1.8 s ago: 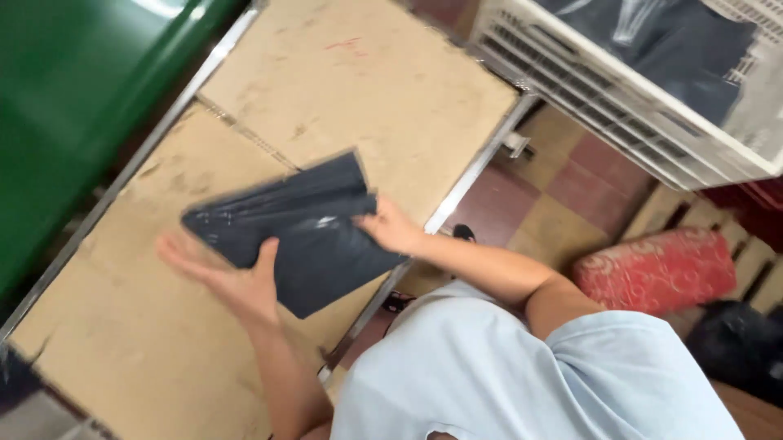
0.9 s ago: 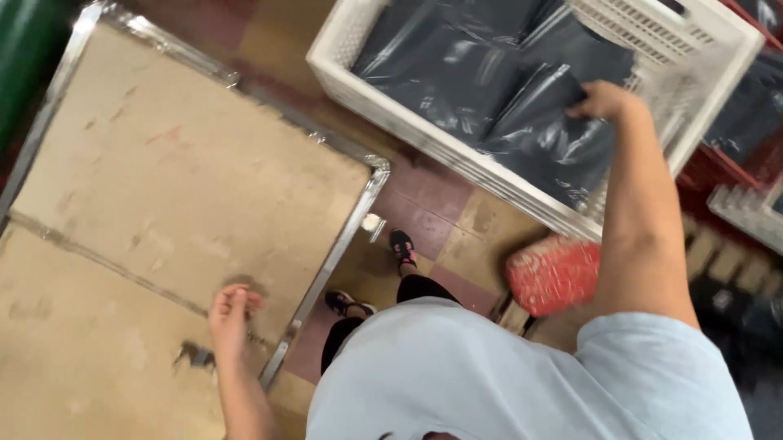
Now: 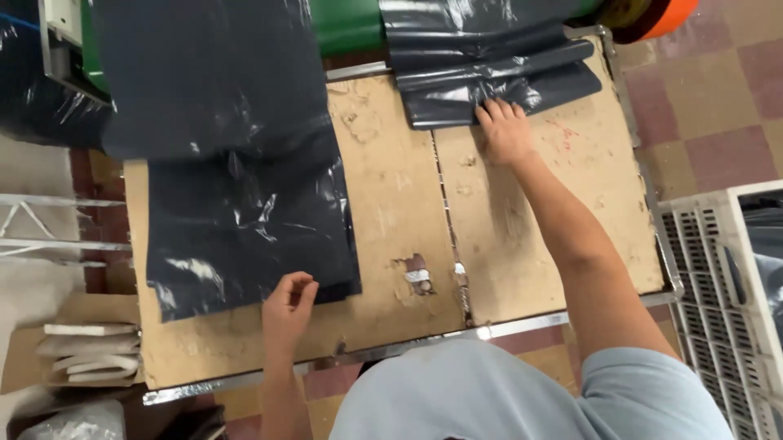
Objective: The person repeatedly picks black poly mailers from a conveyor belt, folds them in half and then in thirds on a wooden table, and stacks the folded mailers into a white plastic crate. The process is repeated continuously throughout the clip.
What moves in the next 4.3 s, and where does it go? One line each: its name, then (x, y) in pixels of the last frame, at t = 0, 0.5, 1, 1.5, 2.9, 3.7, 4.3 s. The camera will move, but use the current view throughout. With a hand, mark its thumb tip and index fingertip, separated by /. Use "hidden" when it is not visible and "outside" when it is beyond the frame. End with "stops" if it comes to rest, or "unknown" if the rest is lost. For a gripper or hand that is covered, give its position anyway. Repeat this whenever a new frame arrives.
black poly mailer bundle: (487, 55) (487, 69) (492, 142) (526, 196) (474, 182) (463, 175) (488, 231)
left hand: (312, 283)/(311, 280) (401, 200)/(389, 178) (417, 212)/(407, 193) (453, 285)/(450, 291) (388, 129)/(379, 139) (397, 128)/(372, 118) (386, 180)/(427, 179)
right hand: (484, 144)/(477, 109) (501, 142)/(500, 139) (539, 248)/(534, 253) (551, 289)/(552, 283) (548, 155)/(550, 154) (517, 109)/(545, 95) (584, 218)/(579, 207)

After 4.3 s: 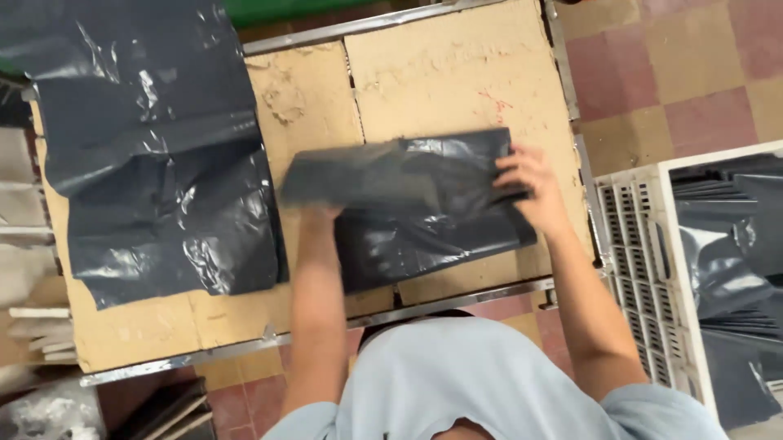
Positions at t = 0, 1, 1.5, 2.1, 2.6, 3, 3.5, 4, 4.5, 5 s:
black poly mailer bundle: (410, 208) (415, 217) (439, 243) (444, 226) stops
black poly mailer bundle: (149, 147) (149, 147) (149, 147) (149, 147) (162, 137) (148, 151) (128, 180) (182, 289) (214, 195) (189, 201)
left hand: (310, 157)/(356, 153) (399, 260)/(368, 220) (434, 228)/(434, 255) (342, 228)/(319, 206) (215, 268)/(193, 241) (173, 265)/(176, 264) (171, 253)/(186, 251) (88, 239)/(97, 236) (98, 212)/(94, 213) (91, 293)/(84, 308)
right hand: (503, 192)/(495, 182) (470, 169)/(474, 138) (464, 290)/(459, 286) (462, 236)/(465, 231) (270, 161)/(288, 162) (215, 191)/(246, 173) (132, 249)/(147, 190) (266, 409)/(253, 374) (244, 155)/(267, 149) (284, 226)/(299, 212)

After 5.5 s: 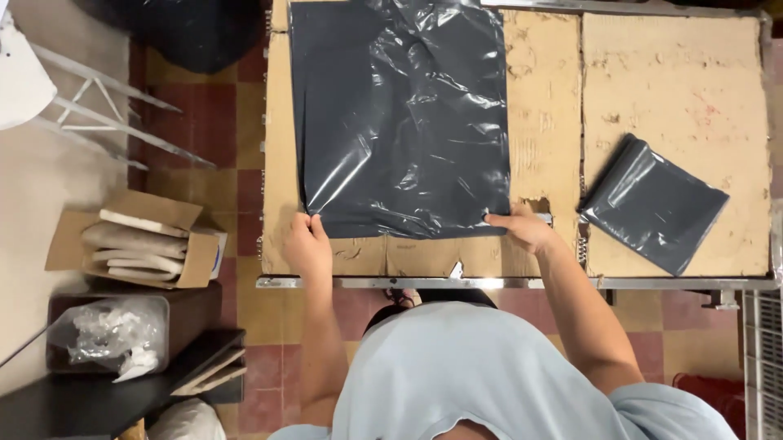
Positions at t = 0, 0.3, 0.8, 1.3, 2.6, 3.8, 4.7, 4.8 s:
black poly mailer bundle: (655, 204) (655, 204) (655, 204) (655, 204) (655, 204) (655, 204) (646, 204) (636, 204)
black poly mailer bundle: (401, 122) (410, 127) (411, 136) (404, 145) (404, 203) (461, 220) (632, 200) (620, 201)
left hand: (316, 217)/(312, 227) (320, 224)/(315, 231) (418, 151)/(415, 121) (398, 109)/(405, 119) (365, 273)/(353, 228) (438, 207)/(423, 202) (615, 178)/(586, 171) (601, 178)/(573, 167)
right hand: (481, 220)/(483, 211) (483, 228)/(493, 221) (435, 139)/(431, 111) (467, 72)/(471, 53) (460, 201)/(464, 171) (477, 252)/(476, 250) (681, 226)/(687, 234) (677, 232)/(686, 238)

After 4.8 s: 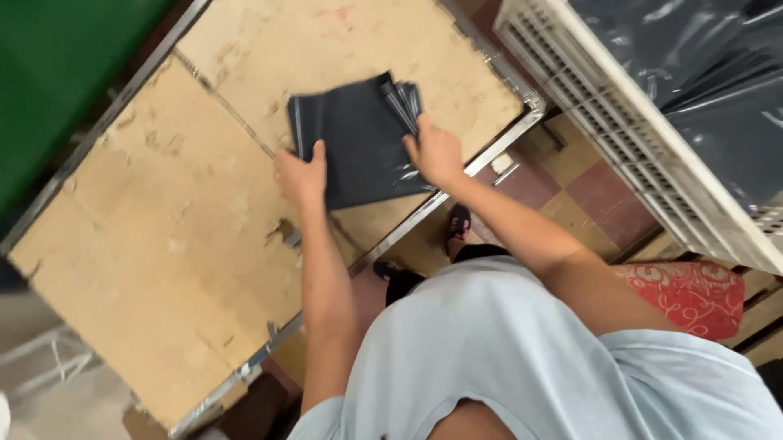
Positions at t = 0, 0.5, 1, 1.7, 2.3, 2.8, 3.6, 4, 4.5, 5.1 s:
black poly mailer bundle: (358, 143) (455, 109) outside (755, 125) (714, 134) (720, 127) hidden hidden hidden hidden
black poly mailer bundle: (355, 144) (449, 109) outside (754, 125) (713, 134) (720, 127) hidden hidden hidden hidden
black poly mailer bundle: hidden hidden hidden hidden hidden hidden hidden outside outside (63, 371)
black poly mailer bundle: hidden hidden hidden hidden hidden hidden hidden outside outside (313, 181)
left hand: (318, 145)/(293, 156) (397, 104)/(380, 113) (763, 86)/(740, 63) (675, 142)/(770, 103) (638, 141)/(714, 94) (690, 130)/(748, 91) (154, 187)/(158, 187) (55, 182)/(80, 174) (48, 190)/(69, 184) (124, 407)/(136, 385)
right hand: (404, 138)/(420, 134) (475, 103)/(469, 56) outside (734, 180)/outside (680, 199)/(743, 125) (686, 191)/(742, 119) (280, 96)/(278, 88) (208, 32)/(221, 37) outside (312, 240)/(293, 268)

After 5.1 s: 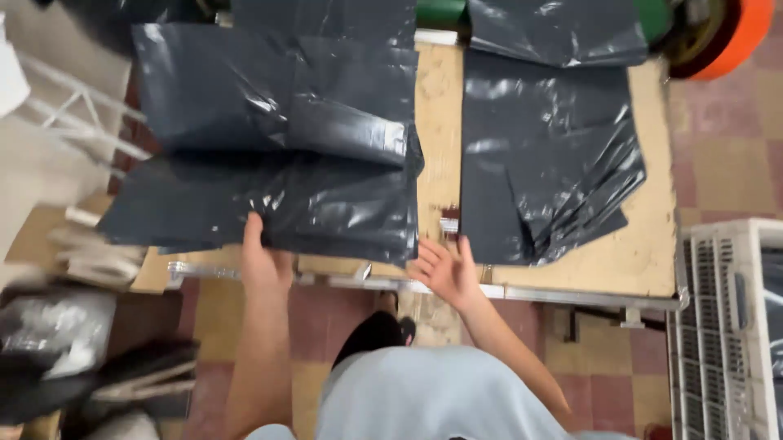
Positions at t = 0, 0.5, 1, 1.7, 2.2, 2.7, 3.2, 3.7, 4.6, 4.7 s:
black poly mailer bundle: (288, 141) (303, 195) (304, 193) (286, 197) (302, 165) (310, 162) (286, 183) (285, 226) (306, 152) (316, 131)
left hand: (257, 209)/(268, 203) (304, 233)/(286, 216) (295, 211)/(284, 194) (284, 342)/(289, 328) (404, 185)/(379, 173) (401, 190)/(388, 188) (252, 257)/(235, 237) (184, 280)/(208, 269) (185, 128)/(179, 98) (209, 90)/(200, 65)
right hand: (467, 236)/(422, 240) (398, 260)/(414, 230) (375, 272)/(394, 267) (397, 259)/(398, 265) (377, 264)/(389, 266) (377, 267)/(388, 269) (357, 282)/(385, 241) (369, 266)/(390, 239) (436, 115)/(432, 109) (414, 77)/(422, 77)

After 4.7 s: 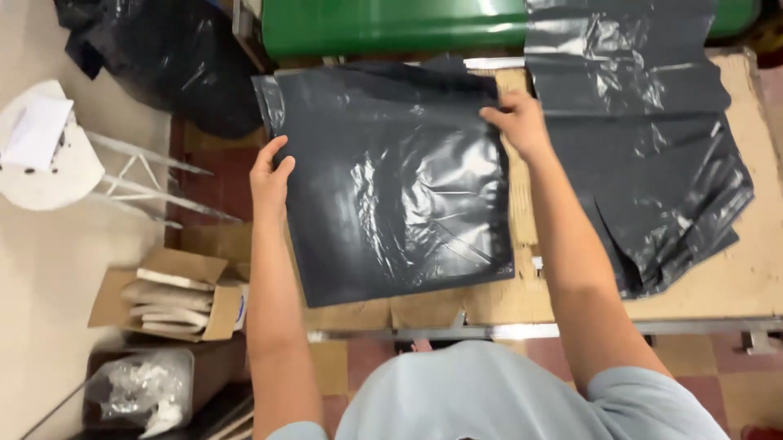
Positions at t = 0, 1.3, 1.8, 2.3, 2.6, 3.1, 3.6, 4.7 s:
black poly mailer bundle: (394, 181) (382, 214) (382, 227) (383, 235) (392, 246) (426, 273) (417, 257) (526, 250)
black poly mailer bundle: (636, 134) (636, 134) (636, 134) (636, 134) (636, 134) (636, 134) (636, 134) (676, 143)
left hand: (291, 159)/(281, 136) (300, 183)/(288, 193) (406, 214)/(394, 183) (369, 280)/(344, 239) (343, 291)/(341, 298) (368, 227)/(381, 245) (358, 228)/(338, 207) (700, 242)/(672, 222)
right hand: (487, 111)/(494, 110) (481, 236)/(478, 234) (365, 211)/(371, 179) (401, 216)/(414, 182) (405, 298)/(413, 257) (426, 304)/(418, 294) (569, 271)/(563, 270) (731, 257)/(747, 236)

